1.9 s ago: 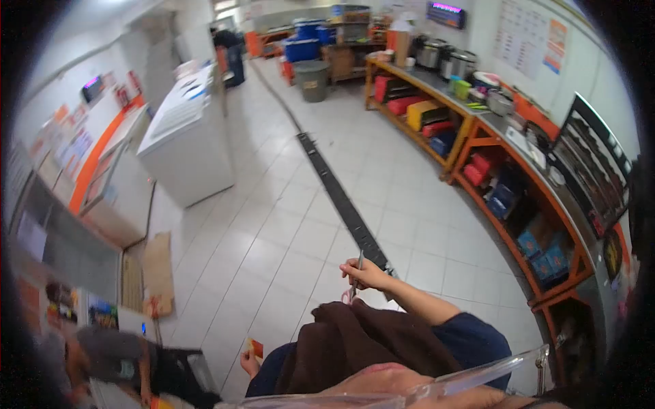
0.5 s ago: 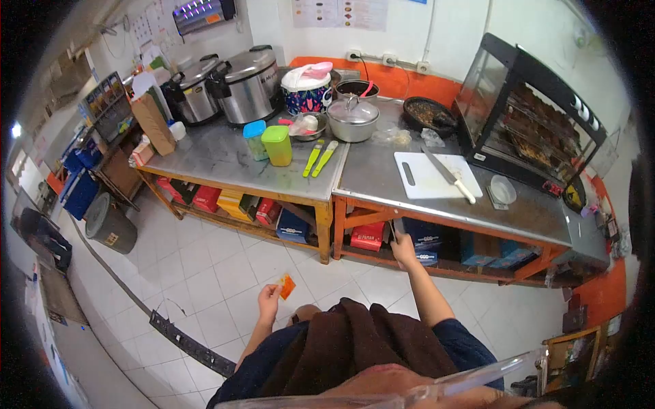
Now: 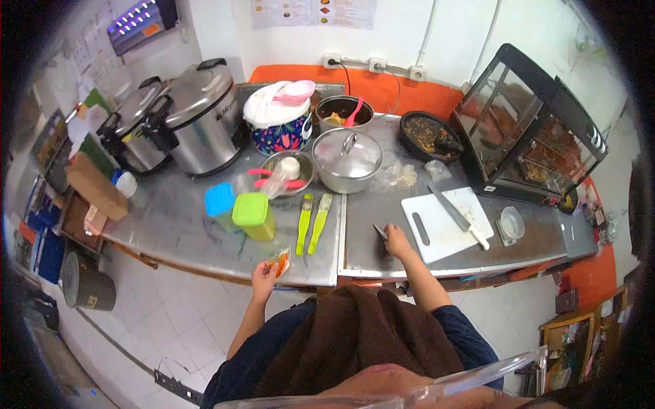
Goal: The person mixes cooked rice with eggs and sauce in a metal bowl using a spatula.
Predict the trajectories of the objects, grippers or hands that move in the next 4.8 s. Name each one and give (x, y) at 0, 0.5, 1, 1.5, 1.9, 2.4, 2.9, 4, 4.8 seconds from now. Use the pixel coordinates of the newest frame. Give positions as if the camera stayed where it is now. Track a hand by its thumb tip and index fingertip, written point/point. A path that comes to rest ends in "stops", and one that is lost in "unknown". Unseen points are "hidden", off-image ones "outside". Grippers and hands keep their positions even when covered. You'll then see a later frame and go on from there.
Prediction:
orange sauce packet: (281, 264) (282, 234) (279, 230) (281, 231) (286, 205) stops
dark metal bowl: (343, 115) (343, 115) (362, 104) (421, 145) (373, 212) stops
red rice spatula: (351, 118) (351, 118) (351, 118) (351, 118) (351, 118) (351, 118) (351, 118) (369, 231) (365, 218)
small cream bowl: hidden (328, 112) (328, 112) (328, 112) (328, 112) (336, 209) (424, 164) (416, 149) (416, 149)
lump of white rice: hidden (351, 204) (351, 204) (351, 204) (351, 204) (351, 204) (351, 204) (340, 196) (344, 187)
yellow egg and rice mixture: (336, 120) (336, 120) (336, 120) (336, 120) (336, 120) (336, 120) (336, 120) (363, 236) (366, 228)
left hand: (275, 266)/(274, 267) (278, 241)/(270, 235) (280, 240)/(266, 234) (279, 238)/(262, 234) (324, 209)/(318, 196) (329, 207)/(319, 190) (329, 210)/(323, 207) (331, 205)/(327, 207) (330, 202)/(327, 205)
right hand: (387, 240)/(386, 229) (373, 116)/(375, 120) (385, 109)/(386, 105) (456, 151)/(455, 144) (408, 217)/(411, 212) (355, 194)/(354, 190) (433, 160)/(436, 163) (392, 202)/(392, 203) (384, 199)/(384, 201)

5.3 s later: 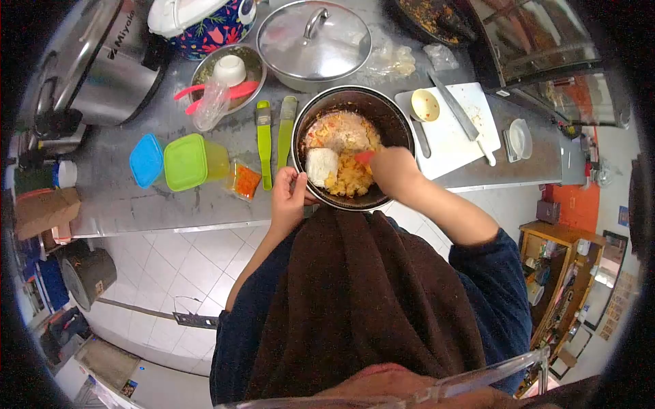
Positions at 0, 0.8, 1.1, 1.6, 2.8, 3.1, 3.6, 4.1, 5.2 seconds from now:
dark metal bowl: (353, 148) (374, 117) (334, 103) (337, 95) (355, 97) (348, 124) (342, 140) (340, 135) (334, 134)
red rice spatula: (364, 157) (502, 65) (552, 71) (483, 59) (535, 40) (383, 100) (355, 156) (326, 119) (289, 120)
lump of white rice: (321, 166) (321, 166) (321, 166) (321, 166) (321, 166) (321, 166) (321, 166) (302, 134) (302, 141)
yellow egg and rice mixture: (351, 175) (394, 153) (394, 153) (394, 153) (394, 153) (394, 153) (336, 155) (320, 91) (274, 106)
left hand: (302, 174)/(300, 176) (236, 213)/(194, 155) (195, 229)/(140, 169) (212, 196)/(191, 163) (231, 165)/(216, 160) (297, 151)/(287, 163) (292, 154)/(292, 156) stops
right hand: (381, 160)/(382, 163) (545, 128)/(536, 107) (578, 125)/(570, 101) (530, 130)/(538, 113) (557, 109)/(534, 100) (415, 122)/(414, 119) (373, 159)/(377, 158) (374, 138)/(376, 142) (353, 139)/(357, 136)

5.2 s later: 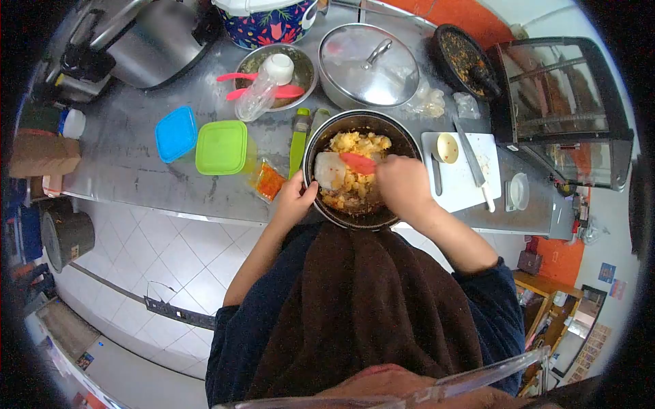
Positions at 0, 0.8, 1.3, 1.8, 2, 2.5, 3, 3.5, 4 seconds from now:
dark metal bowl: (362, 170) (378, 168) stops
red rice spatula: (358, 163) (377, 158) (383, 182) (352, 160) (375, 152) (376, 162) (380, 166) (380, 178) (391, 158)
lump of white rice: (330, 170) (374, 133) (361, 142) (359, 141) (388, 135) (384, 139) (369, 152) (367, 163) (407, 145)
yellow egg and rice mixture: (358, 149) (382, 173) (392, 162) (385, 148) (378, 163) (378, 160) (368, 141) (381, 148) (365, 162)
left hand: (315, 183)/(314, 180) (345, 190)/(338, 184) (344, 189)/(338, 184) (339, 189)/(336, 187) (339, 188)/(336, 187) (341, 189)/(338, 186) (346, 190)/(346, 187) stops
right hand: (385, 180)/(388, 179) (406, 167)/(406, 174) (407, 183)/(413, 189) (378, 168)/(380, 176) (401, 159)/(401, 169) (400, 177)/(401, 182) (398, 175)/(398, 178) (407, 180)/(407, 182) (410, 174)/(406, 183)

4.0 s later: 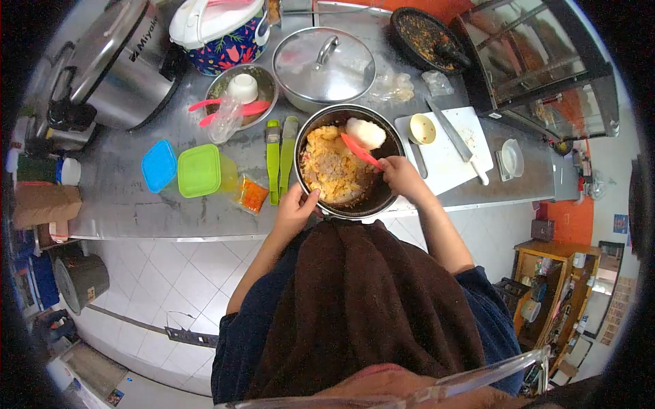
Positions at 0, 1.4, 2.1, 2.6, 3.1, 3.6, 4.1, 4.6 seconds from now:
dark metal bowl: (350, 162) (353, 161) (363, 158) stops
red rice spatula: (359, 150) (319, 162) (339, 166) (349, 186) (388, 149) (380, 164) (376, 151) (386, 125)
lump of white rice: (366, 133) (377, 156) (377, 156) (377, 156) (377, 156) (375, 150) (366, 153) (373, 155)
yellow egg and rice mixture: (327, 158) (329, 151) (341, 149) (339, 151) (346, 138) stops
left hand: (318, 190)/(318, 188) (320, 191)/(322, 189) (331, 199)/(330, 191) (324, 192)/(319, 191) stops
right hand: (381, 161)/(380, 171) (347, 160)/(351, 161) (366, 172)/(366, 173) (368, 181)/(370, 183) (410, 159)/(409, 163) (399, 170)/(400, 173) (386, 171)/(386, 175) (407, 143)/(406, 143)

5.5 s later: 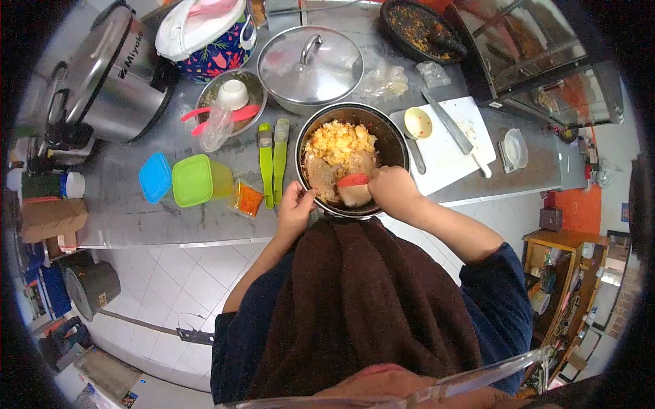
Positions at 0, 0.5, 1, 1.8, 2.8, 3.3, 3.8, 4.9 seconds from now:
red rice spatula: (353, 180) (342, 151) (385, 153) (449, 221) hidden hidden hidden hidden
left hand: (313, 191)/(313, 188) (315, 191)/(317, 182) (320, 188)/(305, 178) (486, 272)/(491, 265) (533, 228)/(528, 228) (539, 210)/(536, 209) (564, 198)/(561, 199) (586, 193)/(586, 190)
right hand: (383, 190)/(384, 190) (370, 169)/(372, 170) (394, 162)/(395, 165) (449, 297)/(449, 292) (509, 284)/(506, 284) (542, 262)/(540, 264) (563, 228)/(561, 225) (584, 191)/(583, 187)

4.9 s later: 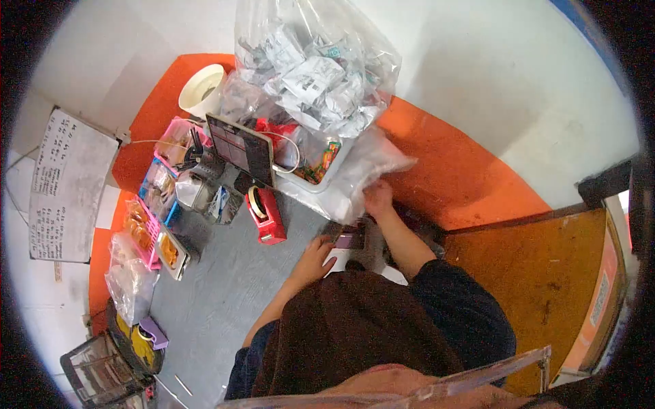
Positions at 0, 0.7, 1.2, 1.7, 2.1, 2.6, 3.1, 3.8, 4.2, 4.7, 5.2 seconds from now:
clear plastic bag: hidden hidden hidden (370, 174) (284, 246) (236, 405) outside outside outside outside outside
left hand: (334, 259)/(332, 244) (332, 243)/(331, 220) (340, 245)/(340, 219) (340, 240)/(336, 216) (279, 276)/(283, 254) outside outside outside outside outside outside
right hand: (379, 178)/(369, 173) (386, 186)/(387, 181) (361, 175)/(369, 164) (393, 152)/(384, 148) (299, 288)/(290, 276) (239, 391)/(237, 389) outside outside outside outside outside

